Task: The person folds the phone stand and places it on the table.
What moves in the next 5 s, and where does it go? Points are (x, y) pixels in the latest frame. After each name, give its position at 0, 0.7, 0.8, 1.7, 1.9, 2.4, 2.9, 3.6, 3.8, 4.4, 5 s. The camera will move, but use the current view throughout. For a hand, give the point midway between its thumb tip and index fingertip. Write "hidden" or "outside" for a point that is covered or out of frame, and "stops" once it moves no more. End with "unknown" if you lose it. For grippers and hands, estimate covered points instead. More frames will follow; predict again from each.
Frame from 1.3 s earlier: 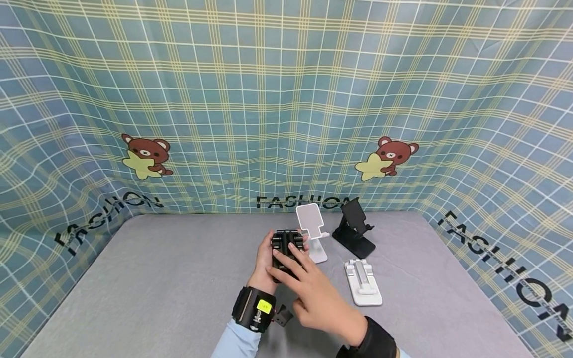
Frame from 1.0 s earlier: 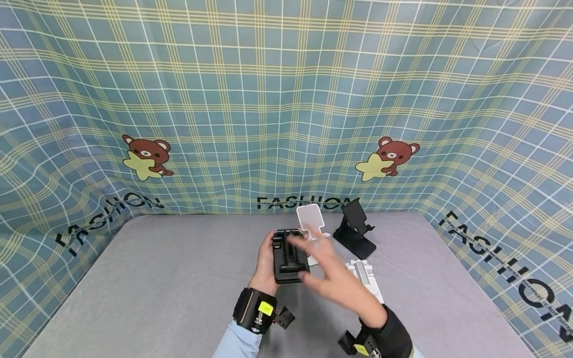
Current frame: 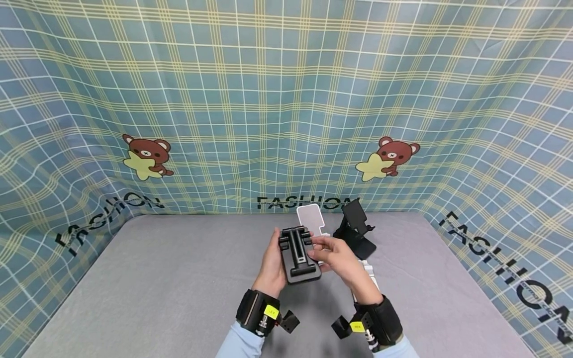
black folding phone stand: (299, 255) (330, 270) (331, 275) (333, 287) (333, 286) stops
left hand: (287, 229) (322, 263) (323, 269) (322, 283) (320, 282) (317, 271) (317, 272) (310, 263) (294, 231) (295, 213) (305, 221)
right hand: (311, 246) (342, 262) (342, 265) (339, 272) (339, 273) (337, 272) (339, 273) (333, 258) (328, 234) (318, 209) (312, 215)

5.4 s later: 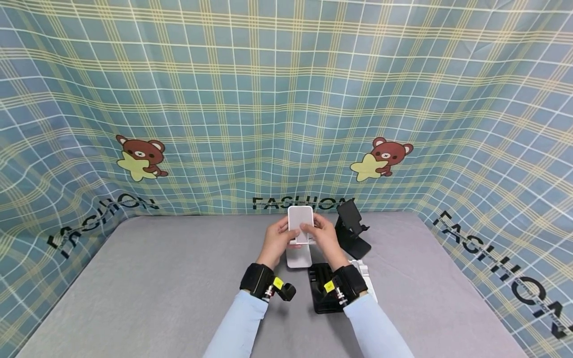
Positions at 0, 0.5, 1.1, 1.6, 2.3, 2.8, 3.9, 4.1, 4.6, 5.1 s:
white folding phone stand: (300, 237) (293, 241) (293, 242) (294, 241) (291, 241) (289, 241) stops
left hand: (296, 223) (288, 228) (288, 229) (271, 215) (277, 230) stops
right hand: (303, 219) (298, 223) (300, 225) (303, 221) (301, 221) (298, 223) (285, 226) stops

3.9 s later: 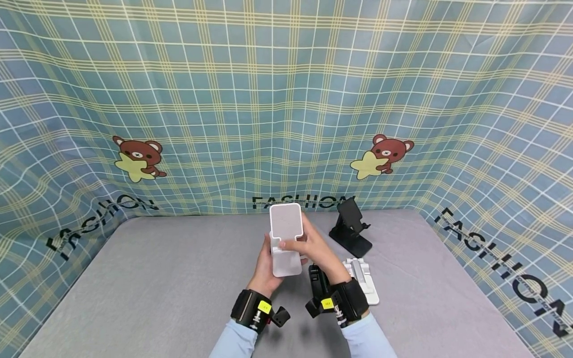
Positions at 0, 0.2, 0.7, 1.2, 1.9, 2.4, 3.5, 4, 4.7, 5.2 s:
white folding phone stand: (286, 240) (284, 239) (285, 241) (286, 243) (286, 245) (285, 245) (284, 249) (275, 254) (275, 250) (274, 249)
right hand: (284, 226) (283, 225) (283, 226) (281, 226) (280, 224) (294, 208) (277, 223) (271, 237) (271, 265) (272, 270)

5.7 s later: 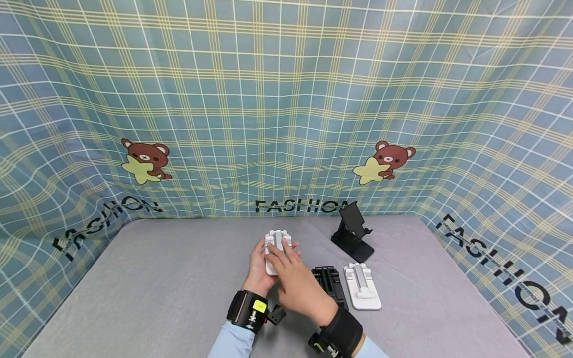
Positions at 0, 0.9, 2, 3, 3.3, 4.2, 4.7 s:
white folding phone stand: (278, 253) (279, 249) (282, 258) (293, 286) stops
left hand: (275, 237) (271, 232) (282, 247) (289, 274) (288, 276) stops
right hand: (275, 272) (288, 238) (295, 247) (299, 276) stops

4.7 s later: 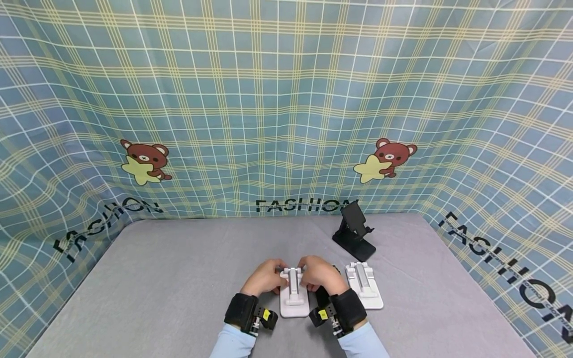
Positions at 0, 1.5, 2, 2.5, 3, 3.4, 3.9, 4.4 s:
black folding phone stand: (355, 231) (355, 231) (357, 231) (356, 230) (356, 226) (343, 220) (317, 230) (303, 243)
left hand: (289, 280) (336, 220) (342, 223) (349, 224) (346, 219) (337, 206) (310, 210) (298, 223)
right hand: (300, 279) (365, 201) (361, 209) (357, 210) (354, 206) (345, 198) (325, 207) (314, 218)

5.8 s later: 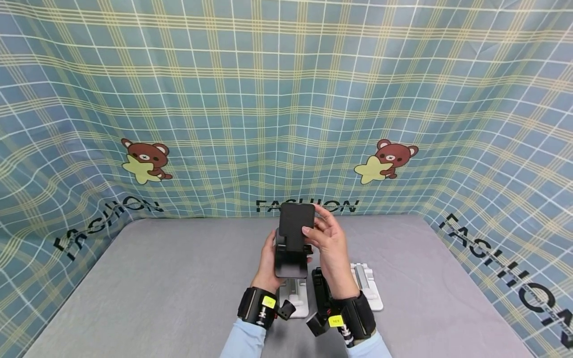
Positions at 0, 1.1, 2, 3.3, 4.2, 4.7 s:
right hand: (309, 217) (284, 222) (282, 234) (284, 227) (294, 196) (280, 215)

